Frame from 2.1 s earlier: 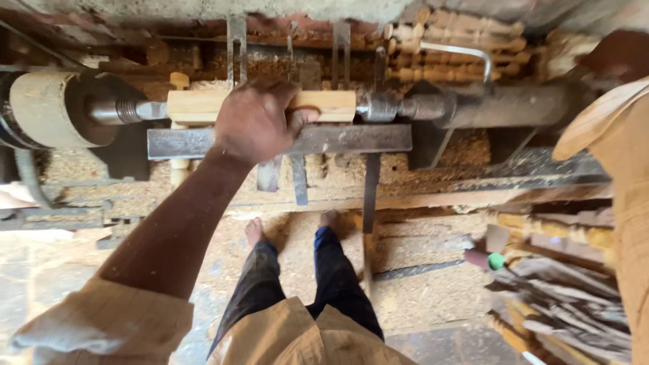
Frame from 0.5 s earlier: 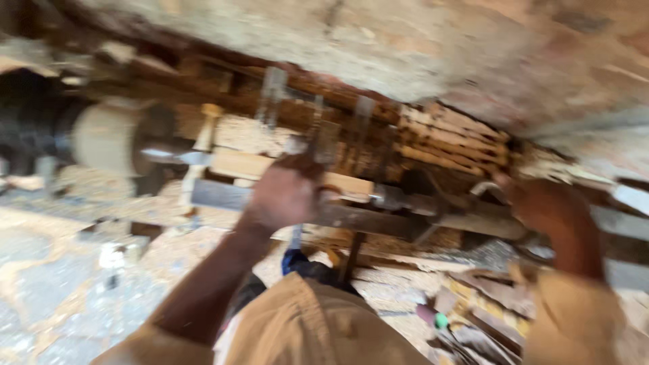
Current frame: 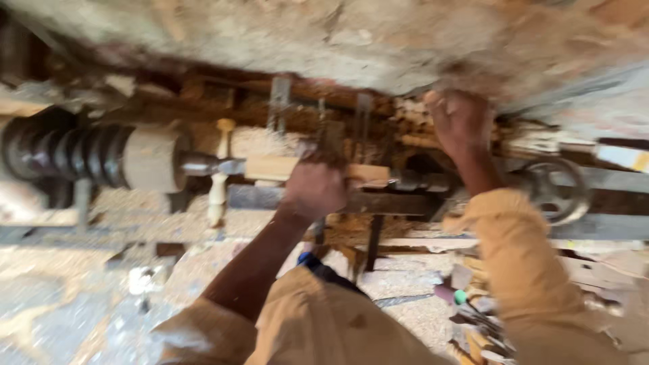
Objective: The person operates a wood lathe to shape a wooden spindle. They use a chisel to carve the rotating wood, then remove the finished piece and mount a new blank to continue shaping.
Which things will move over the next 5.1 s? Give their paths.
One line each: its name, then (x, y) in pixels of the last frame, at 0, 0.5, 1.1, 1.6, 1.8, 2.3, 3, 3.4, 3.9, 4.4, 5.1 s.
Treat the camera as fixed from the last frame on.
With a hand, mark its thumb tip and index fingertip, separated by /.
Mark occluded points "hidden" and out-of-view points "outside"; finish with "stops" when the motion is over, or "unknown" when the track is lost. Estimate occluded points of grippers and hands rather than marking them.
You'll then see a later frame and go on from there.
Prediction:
long dark turning chisel: (319, 197) (319, 197) (319, 197) (319, 197) (319, 197) (319, 197) (319, 197) (313, 209) (330, 257) (348, 345) (288, 326)
lathe switch lever with black knob: hidden hidden (139, 300) (139, 300) (139, 300) (139, 300) (139, 300) (139, 300) (147, 295) (162, 279) hidden
left hand: (353, 178)/(332, 182) (417, 269)/(415, 234) outside/(459, 348) outside outside outside outside (261, 333)/(264, 318) (170, 282)/(159, 297) (204, 267)/(203, 270) (290, 232)/(305, 230)
right hand: (432, 98)/(443, 93) (513, 130)/(483, 119) (455, 214)/(451, 216) (391, 257)/(395, 260) (457, 243)/(442, 264) (499, 246)/(504, 259) (304, 283)/(313, 284) (320, 209)/(318, 213) (351, 274)/(343, 273) outside outside/(309, 357)

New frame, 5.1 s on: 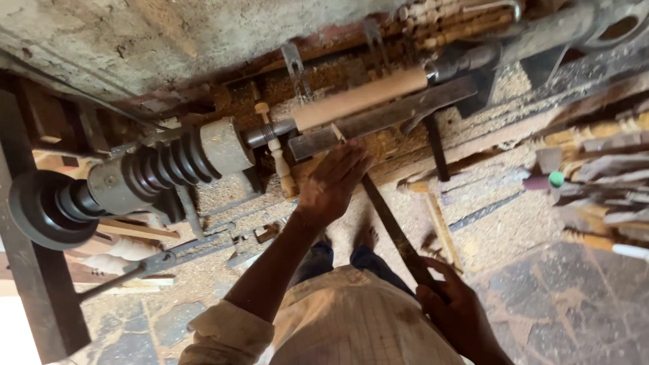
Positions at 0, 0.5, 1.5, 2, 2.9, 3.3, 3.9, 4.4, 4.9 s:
long dark turning chisel: (390, 223) (372, 223) (405, 184) (407, 164) (403, 207) (409, 207) (422, 203) (431, 196) (440, 189)
left hand: (358, 166)/(370, 158) (354, 164)/(360, 154) (348, 150)/(350, 139) (341, 149)/(340, 137) (367, 157)/(372, 146) (376, 151)/(383, 142) (385, 145)/(399, 139) (391, 140)/(411, 132) (405, 137)/(422, 128)
right hand: (419, 288)/(422, 267) (410, 302)/(425, 269) (462, 241)/(453, 205) (465, 214)/(450, 184) (417, 291)/(433, 251) (414, 286)/(431, 252) (414, 282)/(434, 251) (416, 275)/(439, 244) (421, 272)/(445, 243)

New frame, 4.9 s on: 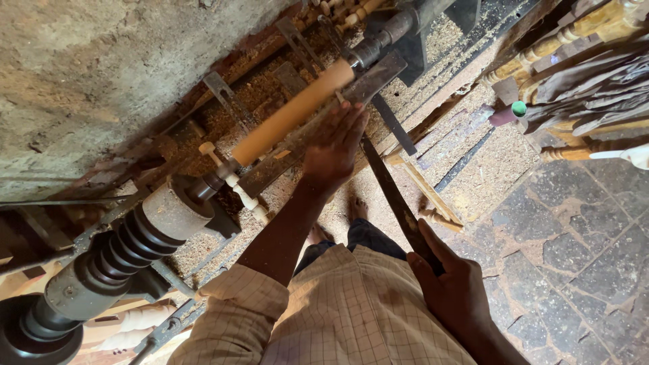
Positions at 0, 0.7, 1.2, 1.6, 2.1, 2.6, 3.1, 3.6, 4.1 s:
long dark turning chisel: (390, 190) (393, 181) (390, 181) (386, 178) (405, 170) (413, 165) (394, 174) (395, 170) (411, 160)
left hand: (353, 129)/(366, 115) (359, 123)/(373, 106) (360, 120)/(374, 100) (357, 116)/(374, 97) (366, 115)/(376, 104) (364, 124)/(371, 106) (365, 115)/(376, 101) (374, 108)/(382, 95) (369, 108)/(380, 97)
right hand: (411, 258)/(425, 220) (409, 254)/(425, 218) (402, 251)/(419, 217) (396, 249)/(414, 213) (427, 241)/(435, 210) (458, 230)/(457, 202) (410, 244)/(426, 208) (404, 239)/(426, 202) (445, 228)/(454, 191)

